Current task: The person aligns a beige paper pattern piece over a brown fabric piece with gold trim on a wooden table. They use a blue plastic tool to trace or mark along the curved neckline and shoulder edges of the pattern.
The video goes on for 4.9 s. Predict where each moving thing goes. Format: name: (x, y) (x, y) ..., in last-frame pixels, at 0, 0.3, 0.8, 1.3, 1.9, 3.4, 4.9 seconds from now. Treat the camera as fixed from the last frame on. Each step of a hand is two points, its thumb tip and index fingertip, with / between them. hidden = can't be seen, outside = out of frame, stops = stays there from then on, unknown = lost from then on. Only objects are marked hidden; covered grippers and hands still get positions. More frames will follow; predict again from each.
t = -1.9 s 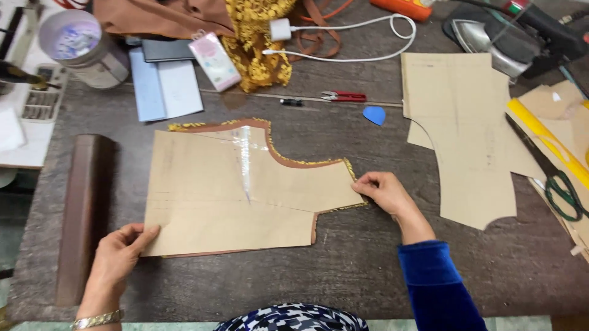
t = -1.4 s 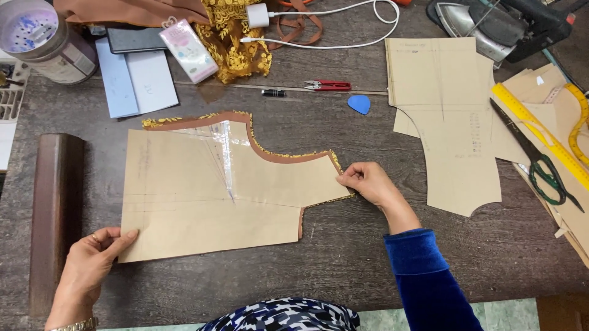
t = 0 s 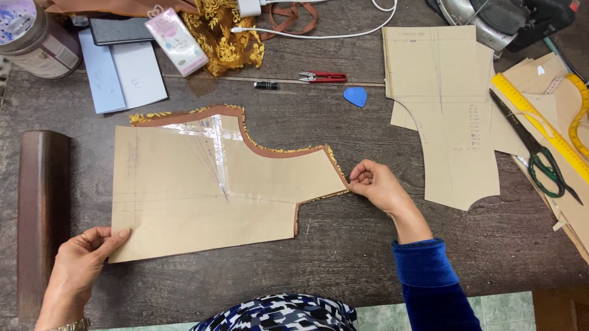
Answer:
right hand: (347, 187)/(352, 180) (349, 188)/(349, 185) (351, 189)/(348, 188) (348, 181)/(344, 188) (340, 185)/(344, 189) (342, 184)/(346, 192) (342, 185)/(349, 190)

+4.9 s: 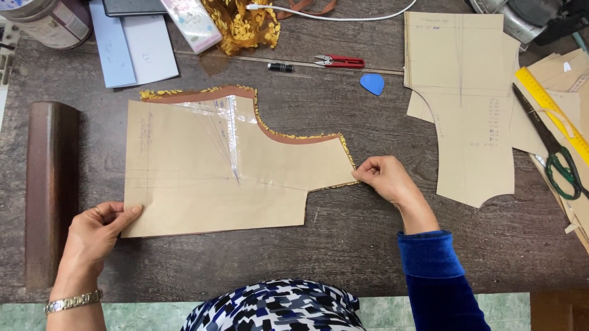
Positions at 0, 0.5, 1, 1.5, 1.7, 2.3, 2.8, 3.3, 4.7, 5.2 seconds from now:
left hand: (139, 209)/(135, 210) (146, 210)/(139, 210) (148, 211)/(139, 213) (278, 231)/(279, 217) (292, 229)/(293, 219) (292, 228)/(291, 224) (293, 225)/(292, 224) (296, 224)/(296, 218) (292, 222)/(291, 223) (295, 228)/(294, 223)

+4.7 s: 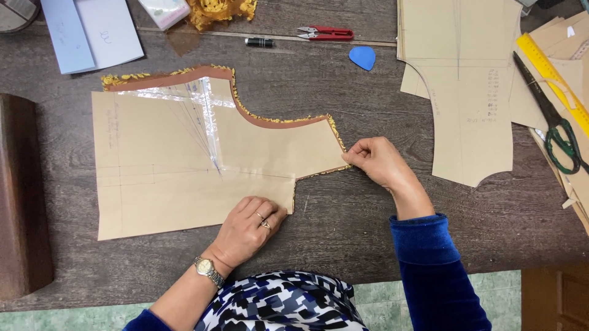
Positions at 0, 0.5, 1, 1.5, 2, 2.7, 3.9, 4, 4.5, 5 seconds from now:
left hand: (280, 214)/(280, 214) (283, 220)/(282, 214) (281, 221)/(283, 214) (283, 216)/(282, 213) (281, 216)/(283, 214) (285, 220)/(285, 213) (284, 211)/(285, 183) (284, 212)/(289, 183) stops
right hand: (348, 161)/(349, 161) (347, 160)/(347, 161) (345, 161)/(347, 161) (345, 160)/(346, 160) (344, 159)/(347, 160) (346, 159)/(346, 160) (341, 156)/(347, 166) (340, 156)/(347, 166) (344, 153)/(351, 165) (352, 140)/(348, 161)

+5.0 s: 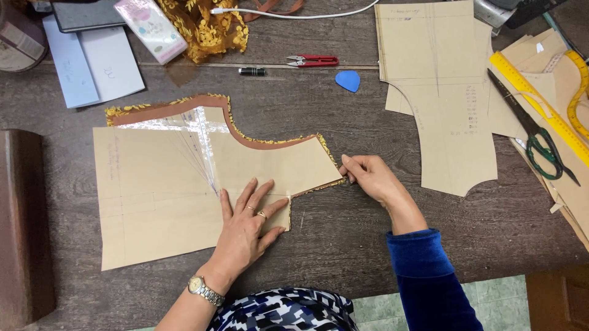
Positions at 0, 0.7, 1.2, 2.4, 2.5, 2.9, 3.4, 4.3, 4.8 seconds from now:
left hand: (281, 228)/(286, 202) (281, 231)/(286, 203) (284, 234)/(285, 207) (284, 234)/(284, 227) (283, 232)/(284, 229) (284, 231)/(283, 230) (285, 230)/(283, 232) (286, 231)/(284, 231) (290, 232)/(286, 229)
right hand: (342, 156)/(340, 177) (340, 176)/(340, 177) (339, 177)/(340, 175) (333, 171)/(339, 179) stops

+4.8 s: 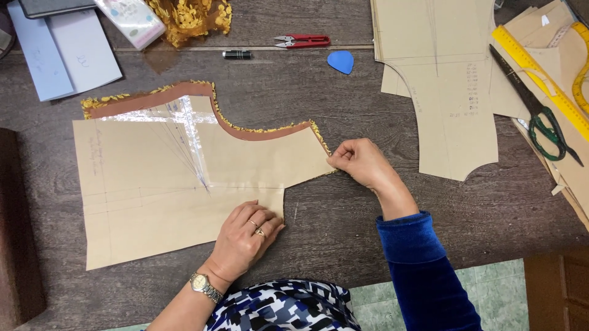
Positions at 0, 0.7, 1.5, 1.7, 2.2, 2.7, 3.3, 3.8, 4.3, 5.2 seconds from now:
left hand: (284, 223)/(280, 220) (273, 216)/(280, 198) (276, 217)/(281, 195) (274, 213)/(282, 191) (275, 209)/(288, 185) (276, 204)/(295, 179) (277, 200)/(302, 176) (271, 202)/(305, 176) (272, 202)/(305, 177) (277, 204)/(304, 181)
right hand: (327, 161)/(335, 166) (332, 166)/(333, 164) (331, 166)/(333, 163) (331, 166)/(333, 164) (337, 171)/(333, 164) (342, 174)/(338, 163) stops

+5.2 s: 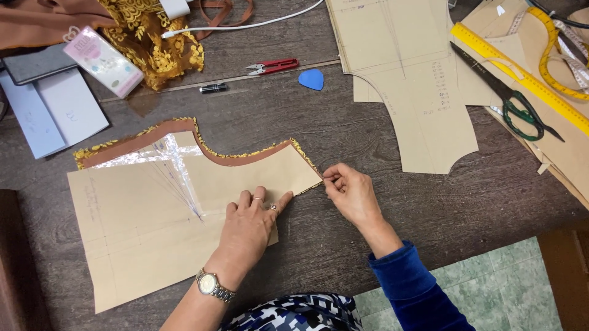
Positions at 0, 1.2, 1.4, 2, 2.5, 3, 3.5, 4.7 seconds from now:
left hand: (266, 222)/(290, 196) (265, 222)/(288, 195) (265, 222)/(288, 195) (263, 221)/(287, 195) (267, 225)/(279, 196) (267, 225)/(279, 198) (268, 228)/(281, 198) (271, 225)/(276, 209)

